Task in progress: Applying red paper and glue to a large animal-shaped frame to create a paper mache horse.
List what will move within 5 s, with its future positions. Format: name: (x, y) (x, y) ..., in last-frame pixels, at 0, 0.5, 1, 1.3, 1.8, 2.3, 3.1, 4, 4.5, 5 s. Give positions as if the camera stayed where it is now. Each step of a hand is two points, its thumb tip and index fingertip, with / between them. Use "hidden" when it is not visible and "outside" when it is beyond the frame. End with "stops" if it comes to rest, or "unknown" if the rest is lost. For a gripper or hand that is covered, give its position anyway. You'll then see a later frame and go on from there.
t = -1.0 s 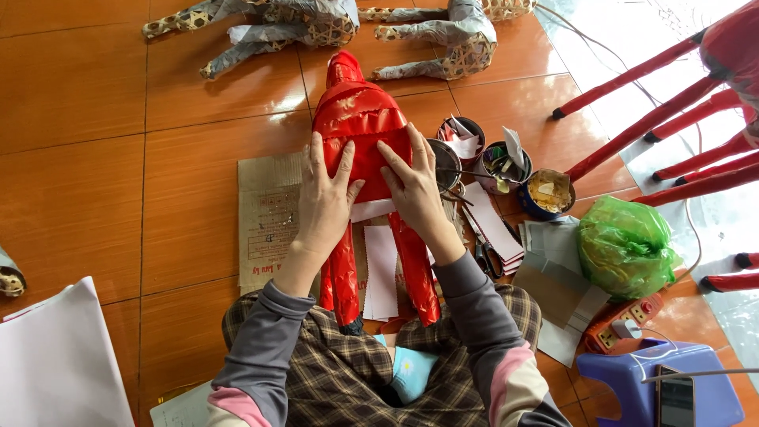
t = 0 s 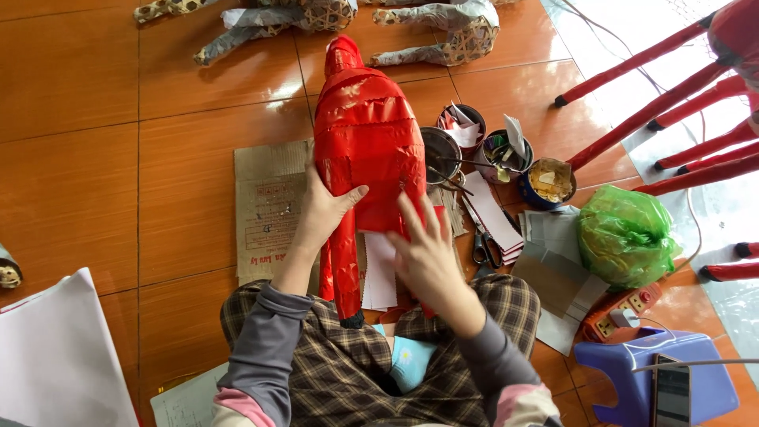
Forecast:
red paper mache horse: (369, 148) (372, 145) (372, 140) (368, 140) (360, 132) (362, 142) (354, 143) stops
left hand: (372, 175)/(314, 135) (374, 171)/(319, 133) (373, 177)/(321, 137) (363, 173)/(316, 135) (355, 176)/(311, 142) (361, 187)/(313, 143) (348, 178)/(343, 144) (335, 170)/(334, 141) (336, 173)/(335, 142) (289, 204)/(273, 186)
right hand: (396, 257)/(385, 236) (382, 213)/(370, 199) (372, 198)/(363, 185) (356, 181)/(361, 159) (367, 176)/(374, 160) (412, 164)/(413, 153) (374, 148)/(373, 141) (368, 176)/(365, 145) (374, 181)/(368, 143) (404, 246)/(390, 226)

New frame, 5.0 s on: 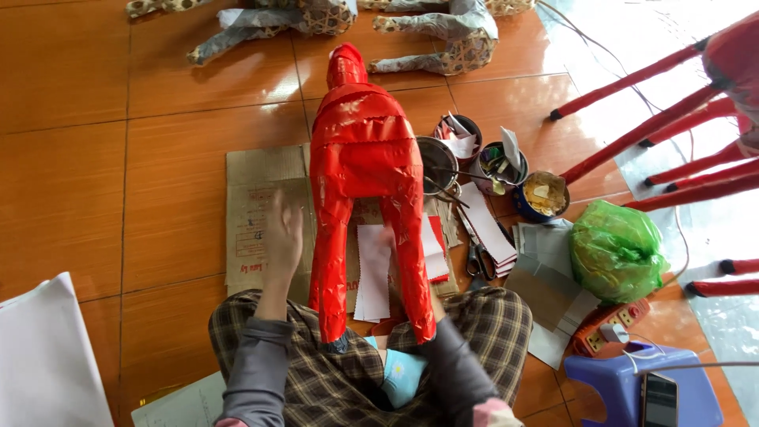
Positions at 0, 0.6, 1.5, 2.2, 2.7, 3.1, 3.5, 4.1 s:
red paper mache horse: (364, 147) (352, 125) (342, 153) (325, 125) (329, 130) (330, 129) (305, 122) (321, 118)
left hand: (296, 209)/(279, 189) (307, 238)/(300, 233) (285, 247)/(275, 250) (282, 231)/(272, 238) (288, 248)/(260, 230) (283, 250)/(269, 252) (282, 249)/(270, 259) (280, 259)/(275, 278)
right hand: (414, 255)/(397, 234) (337, 326)/(351, 247) (381, 241)/(385, 231) (375, 219)/(383, 206) (381, 261)/(393, 244) (370, 284)/(378, 274) (325, 248)/(320, 237) (343, 249)/(351, 253)

